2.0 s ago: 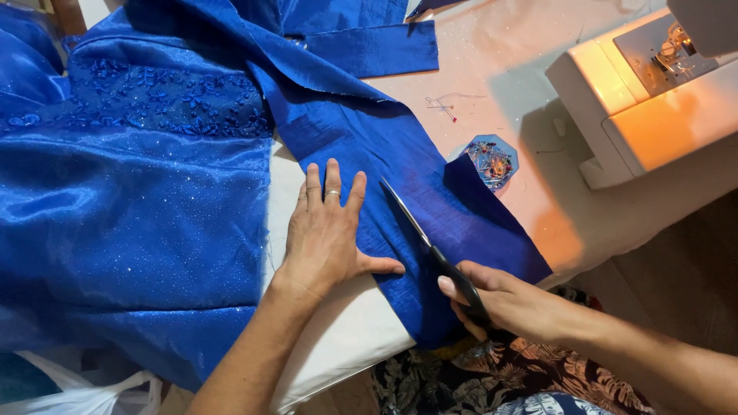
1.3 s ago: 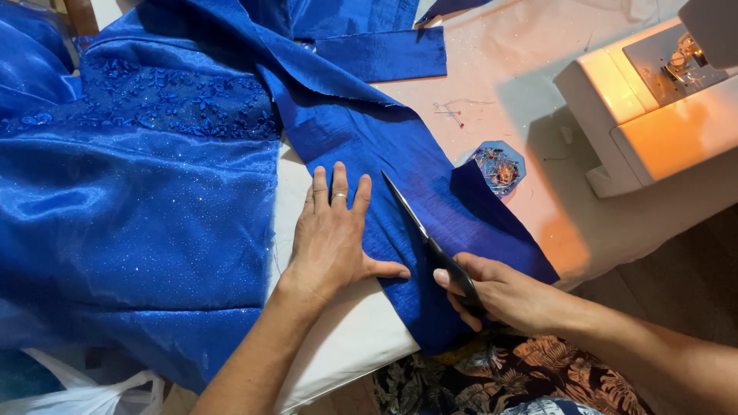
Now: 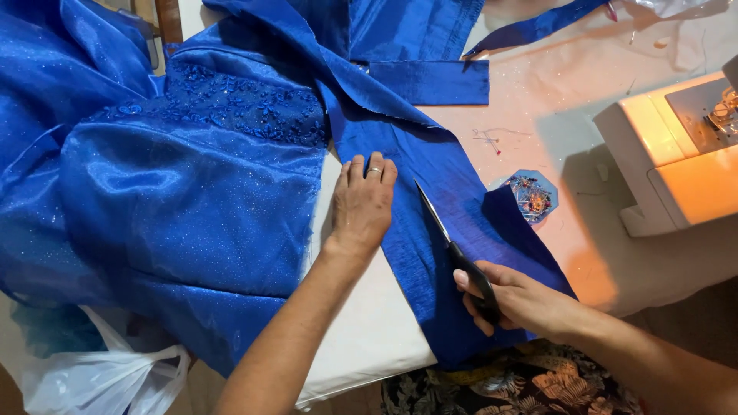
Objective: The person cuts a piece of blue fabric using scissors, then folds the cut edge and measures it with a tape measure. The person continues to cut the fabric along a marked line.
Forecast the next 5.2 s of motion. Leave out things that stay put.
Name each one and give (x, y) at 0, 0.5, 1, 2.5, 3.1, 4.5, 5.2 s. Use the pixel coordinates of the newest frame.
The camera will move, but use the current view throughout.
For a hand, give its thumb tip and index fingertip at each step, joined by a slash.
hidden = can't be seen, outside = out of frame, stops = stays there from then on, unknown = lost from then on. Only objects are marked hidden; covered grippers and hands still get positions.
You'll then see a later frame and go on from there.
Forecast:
black-handled scissors: (452, 249) (454, 247) (446, 231) (425, 196) (421, 185) (447, 149) (440, 87)
large blue satin fabric piece: (429, 173) (429, 172) (430, 172) (433, 166) (434, 167) (431, 171) (414, 144)
blue satin fabric strip: hidden hidden hidden hidden hidden (418, 267) (410, 238)
left hand: (381, 182)/(388, 161) (382, 180)/(378, 149) (387, 181)/(386, 147) (384, 182)/(382, 140) (384, 181)/(381, 138) (382, 184)/(383, 146) (383, 186)/(376, 147)
right hand: (454, 274)/(473, 297) (454, 274)/(473, 301) (443, 255)/(453, 282) (421, 216)/(430, 238) (416, 205)/(427, 225) (450, 172)/(465, 176) (481, 91)/(469, 97)

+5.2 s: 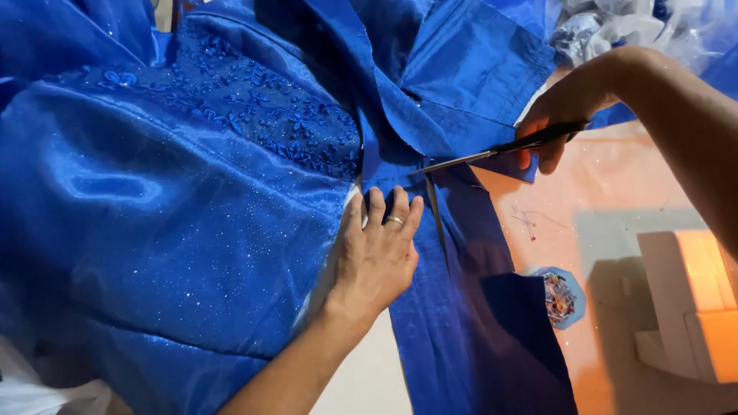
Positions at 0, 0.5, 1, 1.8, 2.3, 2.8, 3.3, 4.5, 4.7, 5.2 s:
black-handled scissors: (498, 150) (474, 158) (477, 156) (472, 156) (472, 159) (463, 161) (462, 161) (451, 164) (454, 164) (460, 162)
left hand: (412, 241)/(418, 197) (413, 240)/(418, 195) (411, 239)/(418, 195) (412, 239)/(419, 194) (411, 238)/(418, 195) (411, 238)/(419, 194) (412, 239)/(419, 193) (411, 236)/(418, 191) (412, 236)/(417, 191) (393, 206)/(357, 182)
right hand: (547, 173)/(524, 169) (512, 175)/(502, 171) (513, 172)/(502, 174) (506, 175)/(504, 177) (509, 175)/(504, 179) (497, 182)/(504, 177) (496, 183)/(501, 179) (479, 188)/(486, 181) (483, 191)/(496, 180) (497, 190)/(506, 179)

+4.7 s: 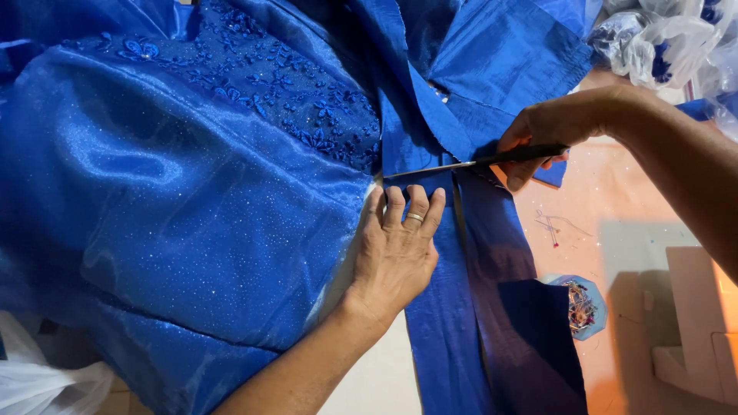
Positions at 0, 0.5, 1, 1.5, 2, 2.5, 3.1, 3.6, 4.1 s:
black-handled scissors: (479, 163) (485, 160) (485, 158) (472, 158) (470, 156) (464, 156) (459, 157) (456, 157) (525, 97)
left hand: (430, 235)/(440, 188) (415, 203)/(379, 175) (395, 185)/(399, 188) (391, 185)/(395, 181) (388, 183)/(392, 182) (388, 182)/(391, 177) (388, 182)/(391, 178) (389, 180)/(392, 181) (412, 189)/(410, 187)
right hand: (507, 193)/(522, 182) (523, 193)/(533, 182) (526, 192)/(532, 179) (511, 194)/(505, 180) (510, 193)/(508, 177) (503, 194)/(508, 177) (499, 196)/(499, 178) (495, 199)/(507, 178) (536, 147)/(541, 130)

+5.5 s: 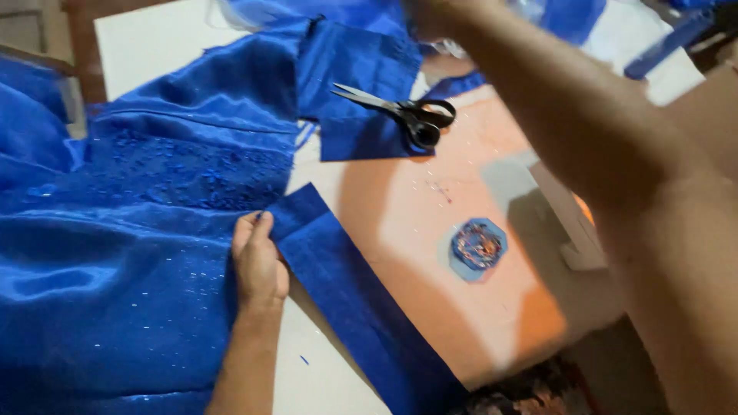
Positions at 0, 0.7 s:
left hand: (269, 213)/(270, 212) (278, 191)/(277, 193)
right hand: (403, 48)/(415, 37) (399, 171)/(389, 160)

